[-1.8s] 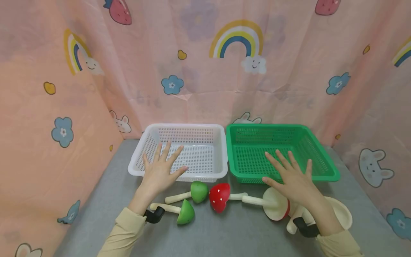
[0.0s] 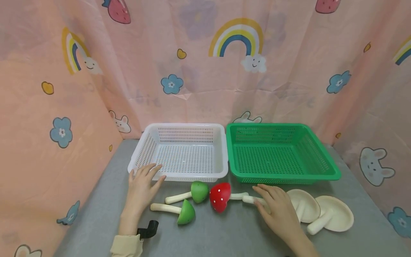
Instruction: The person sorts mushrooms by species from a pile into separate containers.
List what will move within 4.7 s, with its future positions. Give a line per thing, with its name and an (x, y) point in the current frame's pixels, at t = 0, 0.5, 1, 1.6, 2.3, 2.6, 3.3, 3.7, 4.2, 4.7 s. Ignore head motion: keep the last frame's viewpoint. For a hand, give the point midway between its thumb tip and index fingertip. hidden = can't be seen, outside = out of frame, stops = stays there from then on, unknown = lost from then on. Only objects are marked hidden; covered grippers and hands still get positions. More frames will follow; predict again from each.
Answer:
red-capped toy mushroom: (267, 202) (267, 202) (272, 199) (271, 198) (267, 196) (263, 192) (237, 174) (224, 162) (211, 154) (205, 160)
right hand: (259, 194) (256, 199) (257, 200) (258, 198) (255, 194) (252, 190) (235, 165) (224, 150) (211, 139) (203, 147)

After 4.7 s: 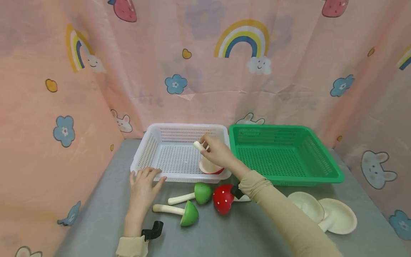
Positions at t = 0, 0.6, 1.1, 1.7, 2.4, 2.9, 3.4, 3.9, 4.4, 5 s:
right hand: (206, 148) (205, 155) (213, 155) (222, 165) (227, 183) (226, 195) (224, 201) (225, 202) (227, 201) (228, 197)

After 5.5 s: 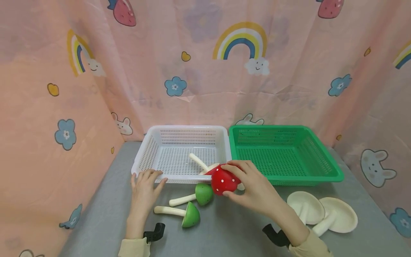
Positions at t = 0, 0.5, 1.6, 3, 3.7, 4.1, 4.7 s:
red-capped toy mushroom: (227, 181) (215, 160) (201, 156) (171, 164) stops
right hand: (229, 181) (218, 159) (203, 156) (239, 166) (272, 180) (294, 186) (312, 194)

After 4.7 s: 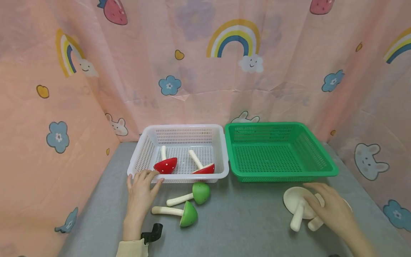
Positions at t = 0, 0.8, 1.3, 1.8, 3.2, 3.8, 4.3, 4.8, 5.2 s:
toy mushroom with cream underside: (300, 206) (300, 207) (300, 206) (294, 202) (242, 157) (217, 143) (211, 142) (208, 145) (206, 148)
right hand: (307, 189) (312, 193) (312, 193) (304, 189) (252, 142) (228, 130) (220, 130) (214, 133) (214, 141)

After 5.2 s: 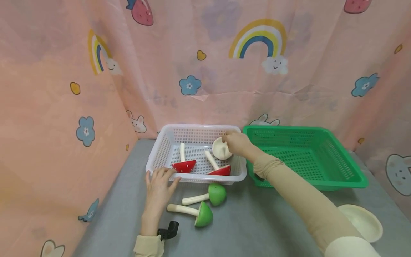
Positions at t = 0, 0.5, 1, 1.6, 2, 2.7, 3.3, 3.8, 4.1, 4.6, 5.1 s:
right hand: (232, 143) (240, 145) (254, 148) (281, 158) (301, 168) (343, 192) (366, 205) (368, 206) (368, 209) (370, 212) (369, 207)

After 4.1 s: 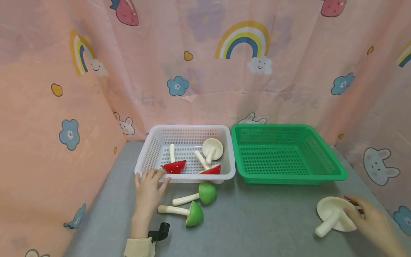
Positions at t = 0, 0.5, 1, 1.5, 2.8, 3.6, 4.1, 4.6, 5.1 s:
large red-capped toy mushroom: (336, 215) (335, 215) (334, 212) (327, 204) (274, 171) (241, 147) (221, 146) (205, 149) (199, 147)
right hand: (348, 199) (350, 202) (349, 197) (343, 189) (289, 157) (254, 133) (233, 132) (215, 135) (209, 137)

